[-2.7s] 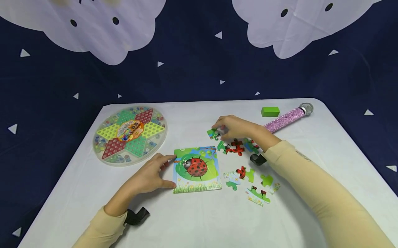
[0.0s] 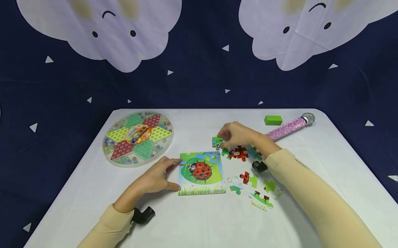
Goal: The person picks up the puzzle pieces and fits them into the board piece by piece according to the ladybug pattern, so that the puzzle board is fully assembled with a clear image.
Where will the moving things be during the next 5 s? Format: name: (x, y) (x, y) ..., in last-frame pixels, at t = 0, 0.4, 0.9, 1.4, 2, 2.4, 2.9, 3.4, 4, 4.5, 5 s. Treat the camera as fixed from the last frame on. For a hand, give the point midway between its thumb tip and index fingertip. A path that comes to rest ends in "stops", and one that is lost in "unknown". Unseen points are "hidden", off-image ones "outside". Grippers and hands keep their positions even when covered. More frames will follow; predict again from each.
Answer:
green corner puzzle piece with ladybug eyes: (218, 143) (212, 147) (202, 155) (196, 161) (192, 163) (190, 162) (189, 161) stops
right hand: (220, 143) (214, 147) (205, 155) (200, 160) (196, 162) (194, 162) (192, 162) (190, 163) stops

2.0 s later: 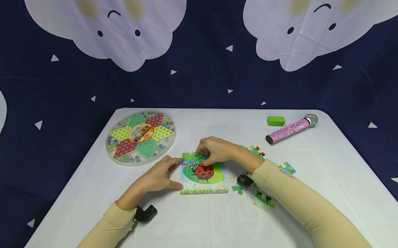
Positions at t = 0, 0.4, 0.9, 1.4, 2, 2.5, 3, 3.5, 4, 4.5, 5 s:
right hand: (198, 161) (196, 162) (194, 162) (193, 162) (192, 162) (193, 164) (193, 165) (193, 164) (193, 163) (202, 153) (217, 144)

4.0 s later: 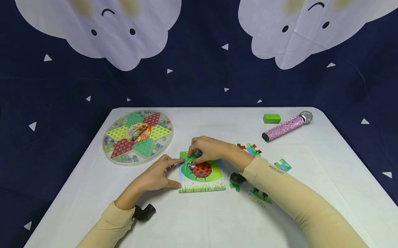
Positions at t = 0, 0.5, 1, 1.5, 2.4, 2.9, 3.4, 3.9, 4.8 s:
right hand: (191, 162) (199, 152) (214, 143) (225, 141) (233, 145) (240, 143) (253, 145) (256, 149) (256, 150)

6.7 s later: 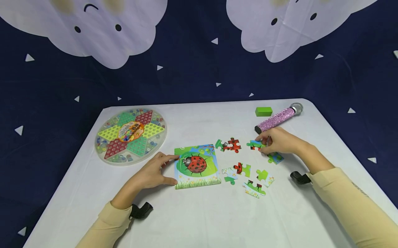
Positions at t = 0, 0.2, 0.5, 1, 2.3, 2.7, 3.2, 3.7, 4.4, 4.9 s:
blue, green and red edge puzzle piece: (255, 145) (255, 145) (255, 143) (247, 140) (210, 147) (201, 150) (197, 152) stops
right hand: (259, 147) (260, 147) (259, 146) (251, 142) (214, 146) (206, 152) (200, 153) (198, 153) stops

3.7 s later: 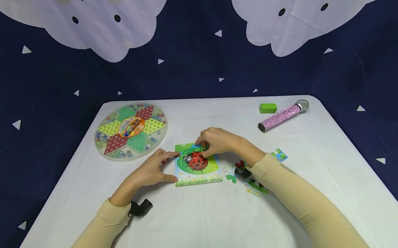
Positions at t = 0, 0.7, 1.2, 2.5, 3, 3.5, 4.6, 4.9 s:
right hand: (200, 151) (198, 152) (198, 152) (197, 154) (197, 145) (216, 131) (232, 137) (232, 139)

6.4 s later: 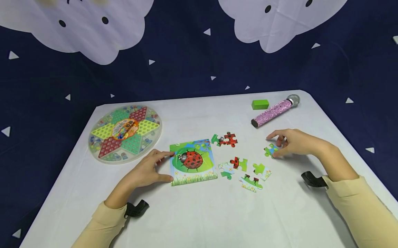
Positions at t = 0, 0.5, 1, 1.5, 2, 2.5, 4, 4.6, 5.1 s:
blue and green corner puzzle piece: (271, 149) (271, 149) (269, 148) (270, 147) (267, 145) (248, 141) (202, 147) stops
right hand: (270, 149) (270, 151) (268, 150) (271, 149) (270, 146) (252, 141) (205, 148) (203, 150) (203, 150)

